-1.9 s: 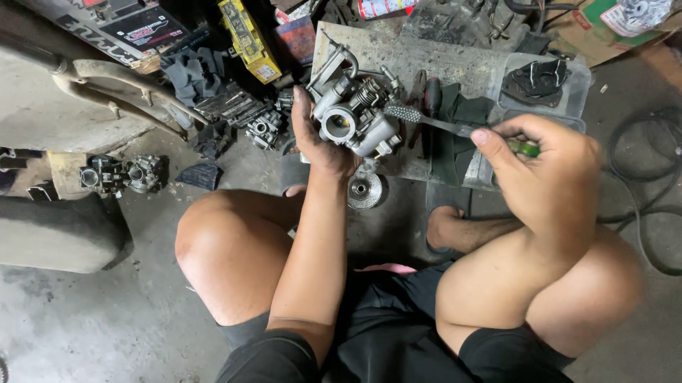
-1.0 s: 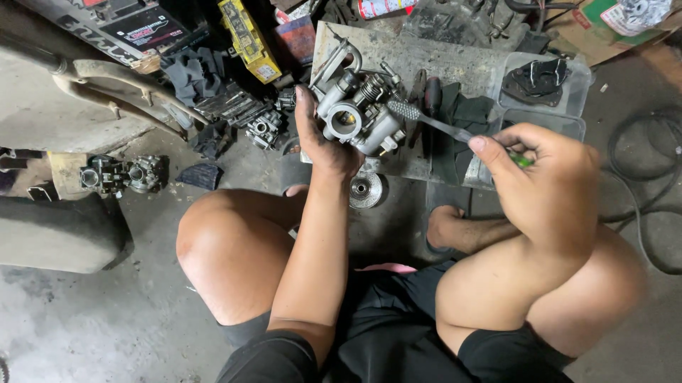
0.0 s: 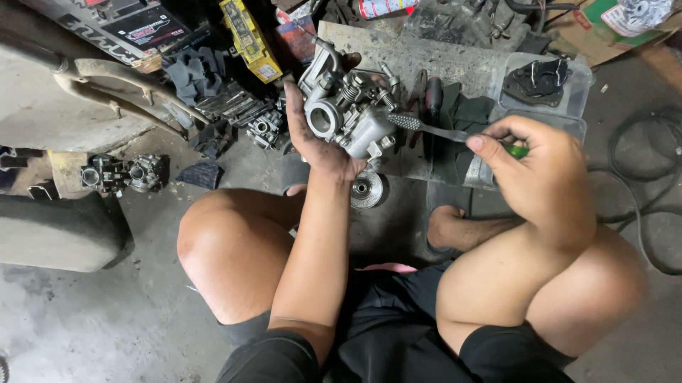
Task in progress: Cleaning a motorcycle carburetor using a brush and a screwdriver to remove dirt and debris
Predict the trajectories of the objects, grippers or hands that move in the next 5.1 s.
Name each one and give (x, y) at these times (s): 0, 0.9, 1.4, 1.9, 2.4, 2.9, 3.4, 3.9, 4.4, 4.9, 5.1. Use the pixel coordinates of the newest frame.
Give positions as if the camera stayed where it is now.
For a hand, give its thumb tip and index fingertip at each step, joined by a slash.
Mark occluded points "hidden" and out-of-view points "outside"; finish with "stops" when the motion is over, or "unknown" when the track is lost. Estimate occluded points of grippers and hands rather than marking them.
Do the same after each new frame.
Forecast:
silver motorcycle carburetor: (346, 110) (340, 110) (339, 111) (342, 113) (357, 113) (392, 126) (398, 135) (411, 107) (396, 90) (337, 81) (337, 79)
gray toothbrush with green grip: (454, 135) (449, 134) (449, 132) (461, 123) (449, 122) (453, 94) (418, 119) (443, 70) (449, 60) (441, 87) (409, 106)
left hand: (288, 90)/(339, 59) (285, 84)/(363, 56) (284, 84)/(362, 57) (288, 87)/(363, 61) (315, 80)/(371, 70) (352, 73)/(398, 90) (372, 79)/(393, 93) (363, 78)/(390, 86) (402, 154)/(380, 50) (286, 108)/(332, 58) (287, 118)/(313, 90)
right hand: (479, 143)/(487, 142) (473, 142)/(477, 141) (473, 141)/(477, 142) (482, 135)/(487, 133) (472, 129)/(482, 124) (439, 130)/(462, 102) (409, 154)/(434, 117) (426, 102)/(444, 113) (426, 100)/(421, 105) (460, 96)/(470, 108) (429, 119)/(429, 115)

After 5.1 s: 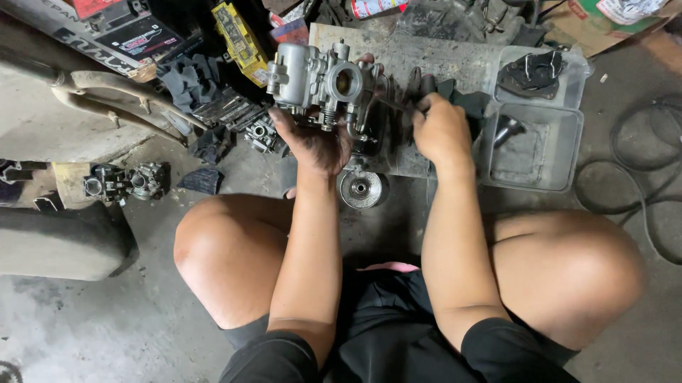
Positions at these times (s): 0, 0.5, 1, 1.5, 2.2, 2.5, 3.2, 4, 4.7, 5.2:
silver motorcycle carburetor: (325, 82) (306, 82) (312, 83) (314, 83) (346, 87) (344, 81) (336, 82) (331, 87) (352, 87) (349, 90)
gray toothbrush with green grip: (399, 105) (385, 114) (381, 109) (436, 83) (431, 112) (447, 109) (468, 88) (446, 97) (441, 117) (444, 116)
left hand: (276, 123)/(302, 94) (254, 113)/(287, 77) (264, 116)/(290, 81) (269, 111)/(304, 65) (341, 121)/(329, 66) (342, 105)/(329, 69) (311, 97)/(326, 90) (295, 106)/(325, 73) (353, 117)/(324, 76) (361, 124)/(329, 67)
right hand: (419, 117)/(419, 113) (398, 119)/(402, 116) (394, 114)/(400, 118) (454, 86)/(463, 102) (443, 113)/(473, 126) (463, 110)/(494, 122) (486, 98)/(505, 114) (471, 98)/(469, 111) (461, 116)/(469, 136) (465, 114)/(471, 140)

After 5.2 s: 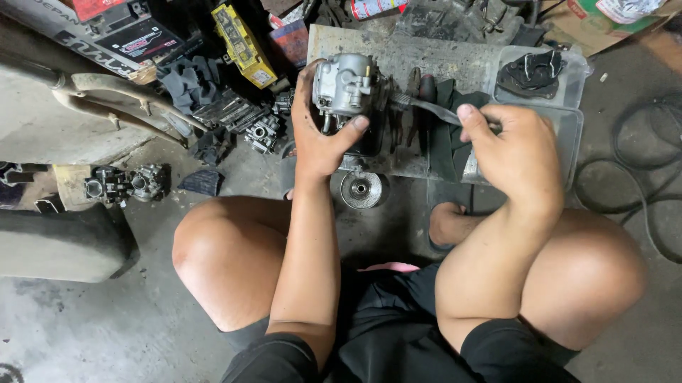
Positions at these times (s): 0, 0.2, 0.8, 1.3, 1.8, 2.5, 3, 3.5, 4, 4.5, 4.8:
silver motorcycle carburetor: (350, 88) (350, 90) (352, 85) (349, 81) (349, 90) (333, 84) (354, 84) (359, 84) (337, 80) (333, 83) (339, 79)
gray toothbrush with green grip: (445, 115) (432, 121) (444, 111) (467, 88) (469, 72) (444, 83) (440, 83) (438, 98) (443, 86) (428, 100) (426, 105)
left hand: (362, 122)/(329, 65) (364, 125)/(330, 63) (358, 108)/(327, 68) (345, 94)/(323, 75) (298, 83)/(338, 78) (299, 98)/(325, 73) (378, 110)/(326, 68) (380, 111)/(326, 63) (324, 84)/(322, 74) (299, 78)/(322, 69) (335, 93)/(325, 75)
right hand: (467, 113)/(472, 139) (448, 118)/(453, 152) (466, 114)/(481, 109) (485, 95)/(503, 98) (470, 92)/(461, 104) (469, 86)/(462, 121) (458, 92)/(467, 111) (455, 111)/(456, 123) (465, 87)/(457, 114) (449, 100)/(450, 115) (441, 107)/(455, 115)

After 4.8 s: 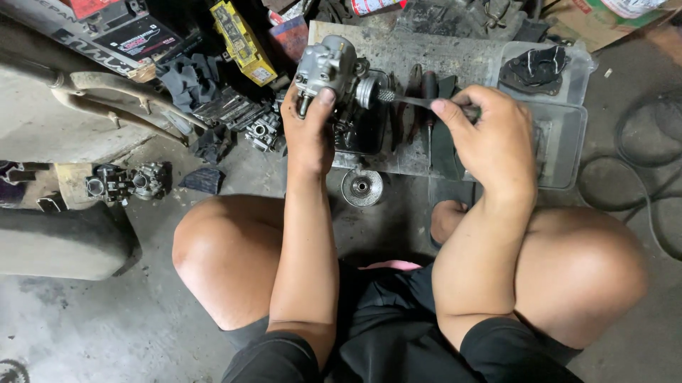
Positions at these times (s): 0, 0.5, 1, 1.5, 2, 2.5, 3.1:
silver motorcycle carburetor: (336, 78) (343, 78) (345, 73) (351, 79) (359, 95) (368, 104) (381, 116)
gray toothbrush with green grip: (423, 103) (453, 85) (427, 107) (428, 104) (441, 108) (450, 117) (439, 126)
left hand: (332, 92)/(322, 74) (348, 93)/(326, 68) (350, 85)/(327, 65) (355, 95)/(329, 74) (343, 98)/(327, 92) (345, 86)/(344, 92) (356, 87)/(372, 96)
right hand: (439, 105)/(453, 113) (469, 93)/(487, 96) (442, 112)/(457, 105) (443, 111)/(459, 112) (453, 115)/(471, 105) (467, 122)/(485, 110) (452, 130)/(470, 122)

